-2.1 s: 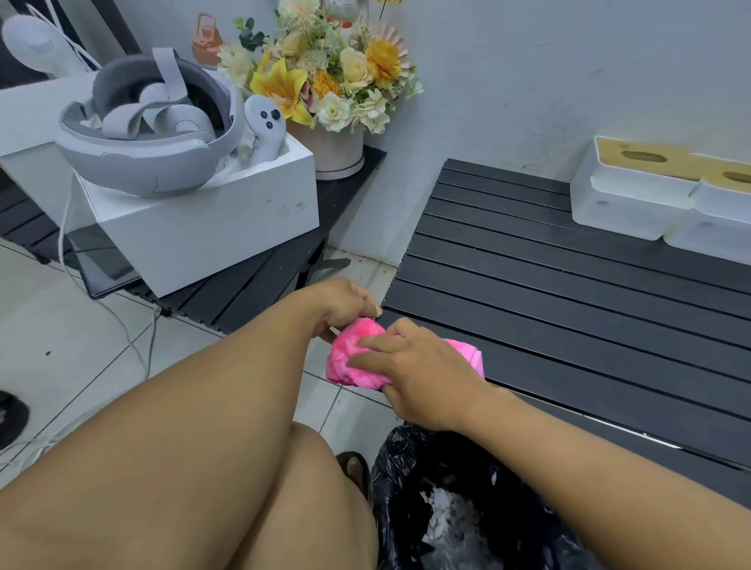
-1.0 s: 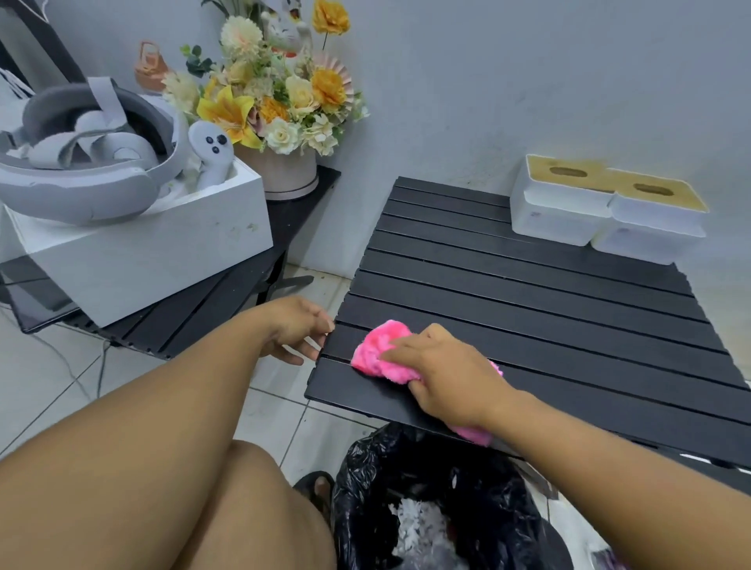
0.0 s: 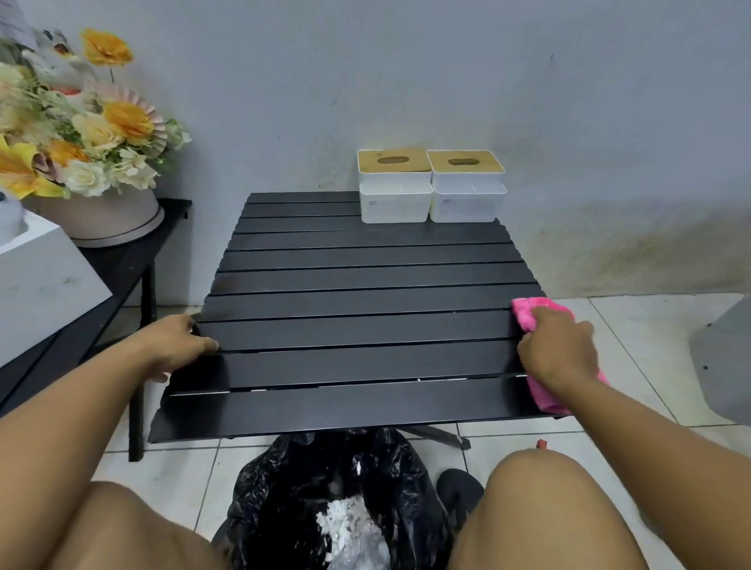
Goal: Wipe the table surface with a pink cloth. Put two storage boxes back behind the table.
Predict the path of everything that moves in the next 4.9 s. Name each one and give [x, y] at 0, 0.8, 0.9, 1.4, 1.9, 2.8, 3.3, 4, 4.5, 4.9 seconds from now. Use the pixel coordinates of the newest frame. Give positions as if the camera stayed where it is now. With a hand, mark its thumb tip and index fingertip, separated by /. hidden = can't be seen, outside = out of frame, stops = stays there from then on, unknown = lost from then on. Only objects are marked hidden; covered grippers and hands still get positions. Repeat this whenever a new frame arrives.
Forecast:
pink cloth: [549, 347] [410, 310] [462, 305] [523, 335] [529, 333] [517, 319] stops
white storage box with wooden lid: [394, 186] [394, 186] [394, 186] [394, 186] [394, 186] [394, 186] [395, 184] [331, 190] [314, 192] [315, 192]
left hand: [215, 346]/[202, 344] [220, 340]/[200, 326] [220, 341]/[201, 326] [243, 321]/[224, 313] [313, 316]/[298, 280] [368, 229]/[364, 220] [379, 202]/[374, 199] [321, 213]/[312, 214] [308, 216]/[297, 217] [315, 214]/[301, 216]
right hand: [544, 345]/[530, 327] [411, 307]/[388, 289] [466, 302]/[440, 282] [521, 329]/[516, 305] [511, 325]/[507, 301] [409, 273]/[411, 268] [408, 269]/[411, 263] [418, 262]/[419, 259] [417, 265]/[416, 263] [439, 213]/[441, 206]

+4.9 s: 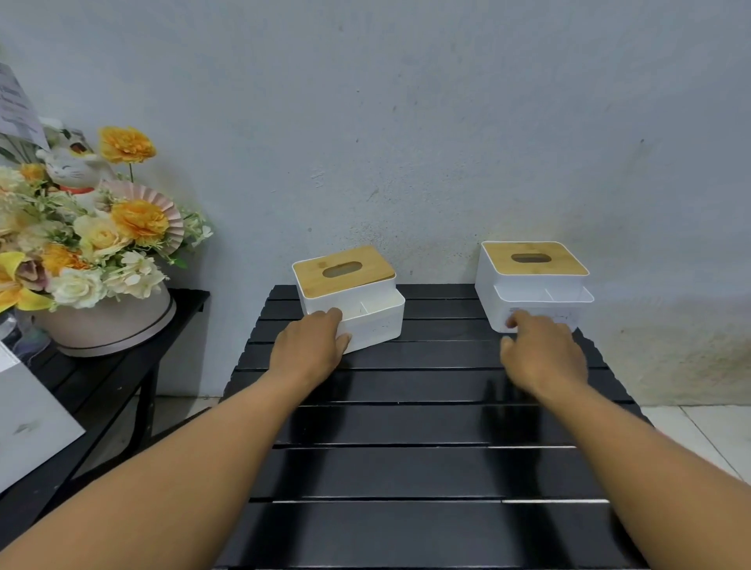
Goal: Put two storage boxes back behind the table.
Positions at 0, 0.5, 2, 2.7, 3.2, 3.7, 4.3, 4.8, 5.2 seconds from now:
white storage box with wooden lid: [349, 299] [349, 297] [345, 301] [348, 300] [351, 304] [358, 308] stops
white storage box with wooden lid: [533, 286] [532, 286] [491, 301] [481, 300] [469, 305] [471, 307] stops
left hand: [348, 329]/[331, 331] [349, 328]/[328, 337] [358, 327]/[354, 306] [342, 333]/[360, 318] [343, 336]/[361, 322] [347, 341]/[366, 327] stops
right hand: [511, 334]/[511, 321] [560, 320]/[545, 291] [478, 326]/[465, 304] [490, 331]/[466, 316] [495, 335]/[466, 328] [490, 336]/[462, 326] [492, 340]/[464, 334] [489, 334]/[462, 327] [484, 332]/[460, 325]

